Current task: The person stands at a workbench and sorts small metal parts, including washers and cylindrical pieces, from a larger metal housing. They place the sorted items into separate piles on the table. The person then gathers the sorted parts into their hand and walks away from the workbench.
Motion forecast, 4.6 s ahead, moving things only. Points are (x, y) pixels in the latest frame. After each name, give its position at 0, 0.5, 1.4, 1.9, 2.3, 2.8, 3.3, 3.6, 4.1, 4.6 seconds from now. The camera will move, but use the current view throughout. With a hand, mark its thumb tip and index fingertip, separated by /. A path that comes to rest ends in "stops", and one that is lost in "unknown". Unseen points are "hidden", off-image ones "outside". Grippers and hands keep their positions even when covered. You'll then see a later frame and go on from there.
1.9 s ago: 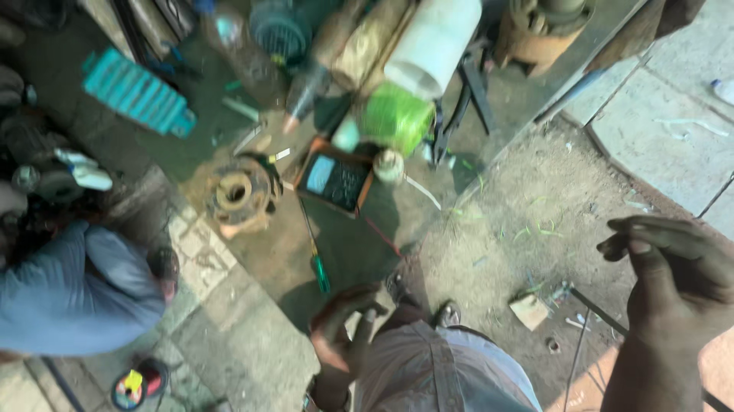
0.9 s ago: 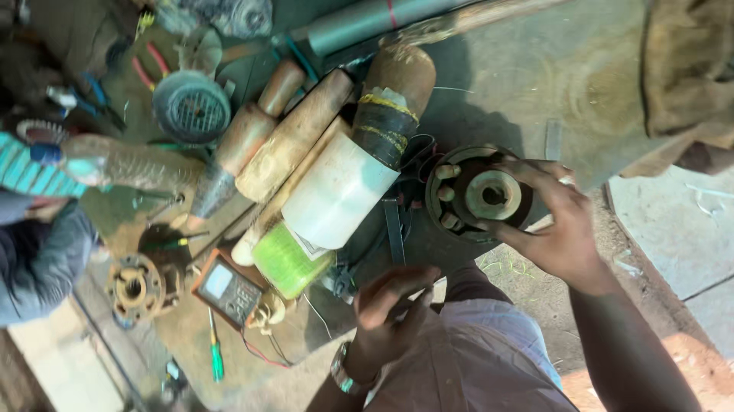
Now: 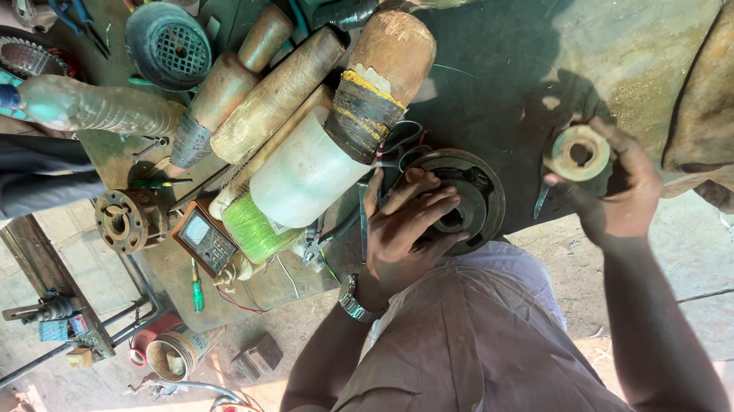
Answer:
cream cylindrical metal bushing: (579, 153) (586, 152) (595, 176) (604, 194) outside (629, 114) (615, 107) (597, 114) stops
dark metal disc with hub: (456, 211) (375, 217) (358, 248) (430, 279) (643, 179) (571, 137) stops
bunch of brass cap nuts: (418, 200) (418, 200) (418, 200) (418, 200) (418, 200) (418, 200) (417, 199) (416, 199) (414, 198) (404, 233)
left hand: (468, 233)/(458, 194) (356, 243)/(345, 189) (316, 239)/(339, 214) (425, 297)/(404, 276) (664, 208)/(639, 198) (612, 189)/(587, 147) (439, 196)/(436, 166) (441, 201)/(443, 186) (396, 192)/(399, 172) (413, 237)/(410, 230)
right hand: (547, 176)/(592, 127) (559, 184)/(598, 131) (639, 173)/(598, 154) (642, 193)/(616, 161) outside (610, 140)/(627, 95) (614, 102)/(619, 69) (548, 152)/(546, 128) (507, 185)/(501, 165) (439, 214)/(431, 185)

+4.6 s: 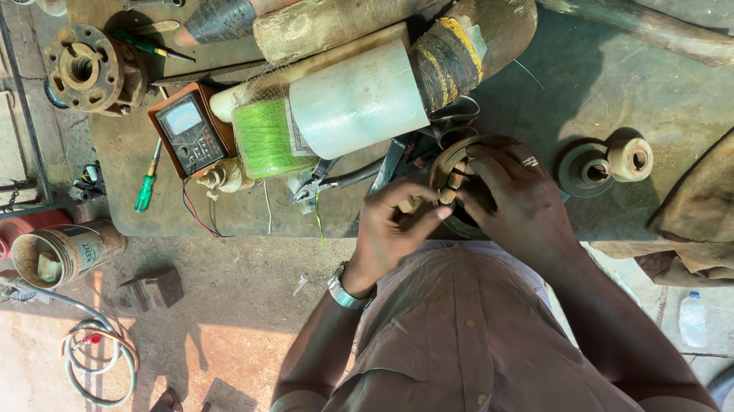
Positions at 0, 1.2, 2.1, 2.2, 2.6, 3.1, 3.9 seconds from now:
bunch of brass cap nuts: (422, 200) (448, 178) (389, 194) (392, 196) (393, 196) (389, 201) (398, 203)
left hand: (434, 206)/(429, 199) (456, 191)/(446, 169) (376, 176)/(389, 172) (381, 181)/(394, 171) (371, 178)/(403, 166) (364, 178)/(386, 183) (380, 179)/(394, 194)
right hand: (465, 193)/(472, 162) (509, 153)/(514, 137) (481, 161)/(488, 154) (474, 159)/(486, 154) (406, 214)/(402, 188) (460, 216)/(455, 182) (460, 212)/(450, 197)

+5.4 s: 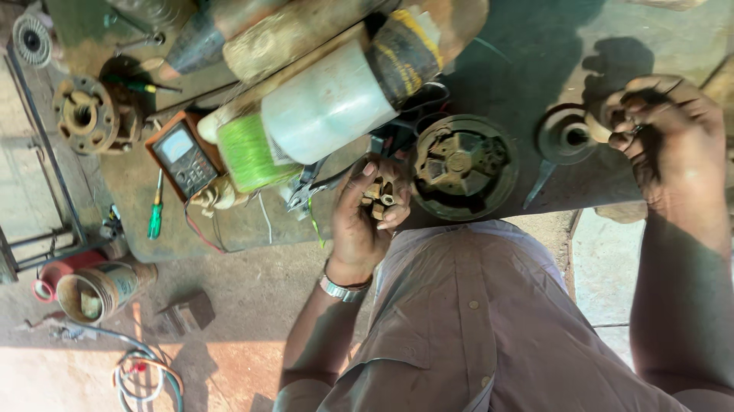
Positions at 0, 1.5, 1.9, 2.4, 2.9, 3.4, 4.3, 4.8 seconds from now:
bunch of brass cap nuts: (380, 197) (597, 75) stops
bunch of small rusty washers: (492, 154) (492, 154) (492, 154) (492, 154) hidden hidden (490, 144) (447, 151)
left hand: (370, 166)/(389, 178) (486, 101)/(495, 51) (457, 201)/(449, 141) (457, 197)/(448, 139) (501, 171)/(498, 143) (494, 164)/(486, 152) (481, 147)/(483, 126) (430, 141)/(438, 135)
right hand: (642, 113)/(632, 100) (615, 103)/(623, 71) (504, 156)/(490, 135) (543, 152)/(530, 133) (585, 168)/(578, 146) (592, 169)/(590, 147) (603, 170)/(594, 147) (517, 166)/(516, 142)

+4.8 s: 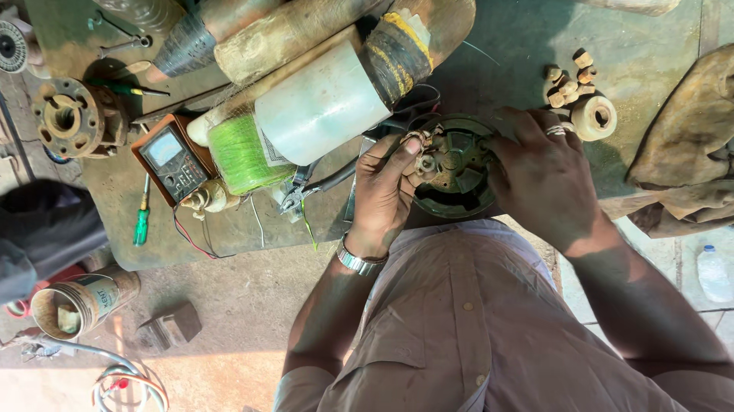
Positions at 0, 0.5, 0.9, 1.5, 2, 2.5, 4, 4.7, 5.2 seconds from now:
segmented thrust bearing plate: (456, 165) (456, 165) (456, 165) (456, 165) (456, 165) (456, 165) (439, 174) (614, 109) (639, 81)
bunch of small rusty washers: (427, 156) (426, 157) (431, 157) (417, 167) (408, 167) (366, 198) (351, 215) hidden hidden
left hand: (410, 147)/(417, 140) (411, 147)/(423, 131) (408, 147)/(430, 135) (402, 152)/(436, 139) (386, 159)/(415, 140) (352, 163)/(358, 198) (342, 184)/(348, 216) (354, 174)/(356, 209) (394, 170)/(411, 166)
right hand: (493, 169)/(492, 146) (484, 167)/(490, 148) (483, 156)/(487, 145) (482, 152)/(486, 143) (479, 168)/(481, 152) (464, 198)/(440, 155) (461, 203)/(439, 163) (610, 152)/(658, 79) (611, 112)/(668, 52)

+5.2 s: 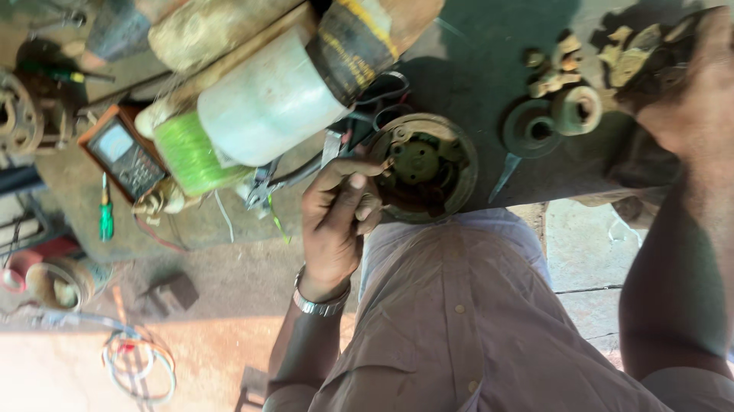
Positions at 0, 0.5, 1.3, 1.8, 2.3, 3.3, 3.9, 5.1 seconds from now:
round rusty metal housing: (422, 167) (422, 167) (469, 170) (444, 168) (421, 169) stops
thin metal ring: hidden hidden hidden hidden (494, 120) hidden (498, 106) (463, 120)
left hand: (358, 174)/(377, 170) (365, 190)/(377, 203) (313, 204)/(320, 214) (335, 198)/(337, 215) (393, 205)/(402, 196) (360, 131)/(352, 166) (330, 159)/(331, 193) (333, 175)/(349, 190)
right hand: (607, 94)/(677, 26) (549, 118)/(572, 81) (534, 203)/(488, 182) (474, 182)/(449, 168) (498, 116)/(498, 106) (495, 130)/(496, 104) (513, 108)/(501, 94) (404, 165)/(408, 132)

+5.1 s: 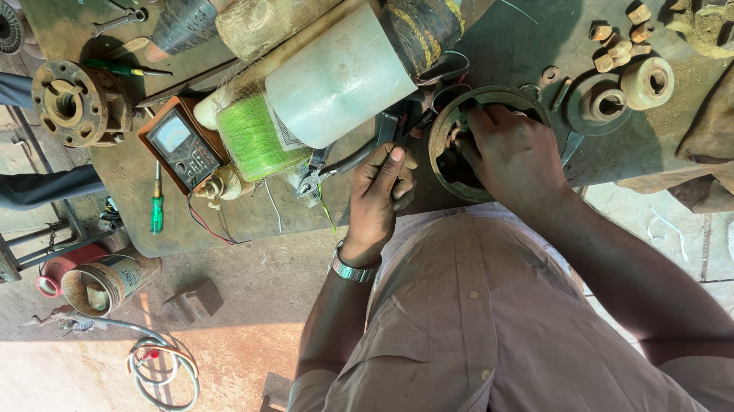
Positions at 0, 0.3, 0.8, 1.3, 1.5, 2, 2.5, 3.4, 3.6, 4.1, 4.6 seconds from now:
bunch of small rusty washers: hidden hidden (406, 197) (396, 196) (397, 197) (391, 199) (393, 201) hidden hidden (486, 199) (500, 175)
left hand: (397, 152)/(411, 168) (402, 149)/(416, 166) (396, 151)/(436, 175) (390, 159)/(398, 187) (391, 159)/(398, 183) (381, 162)/(392, 191) (384, 163)/(393, 191) (478, 163)/(488, 170) (473, 159)/(483, 163) (502, 159)/(513, 174) (477, 131)/(538, 117)
right hand: (464, 144)/(469, 110) (466, 146)/(477, 133) (463, 155)/(464, 147) (462, 151)/(461, 135) (473, 142)/(466, 127) (484, 139)/(473, 128) (455, 153)/(460, 139) (501, 176)/(509, 156) (514, 169)/(520, 149) (519, 179)/(523, 148) (595, 138)/(604, 121)

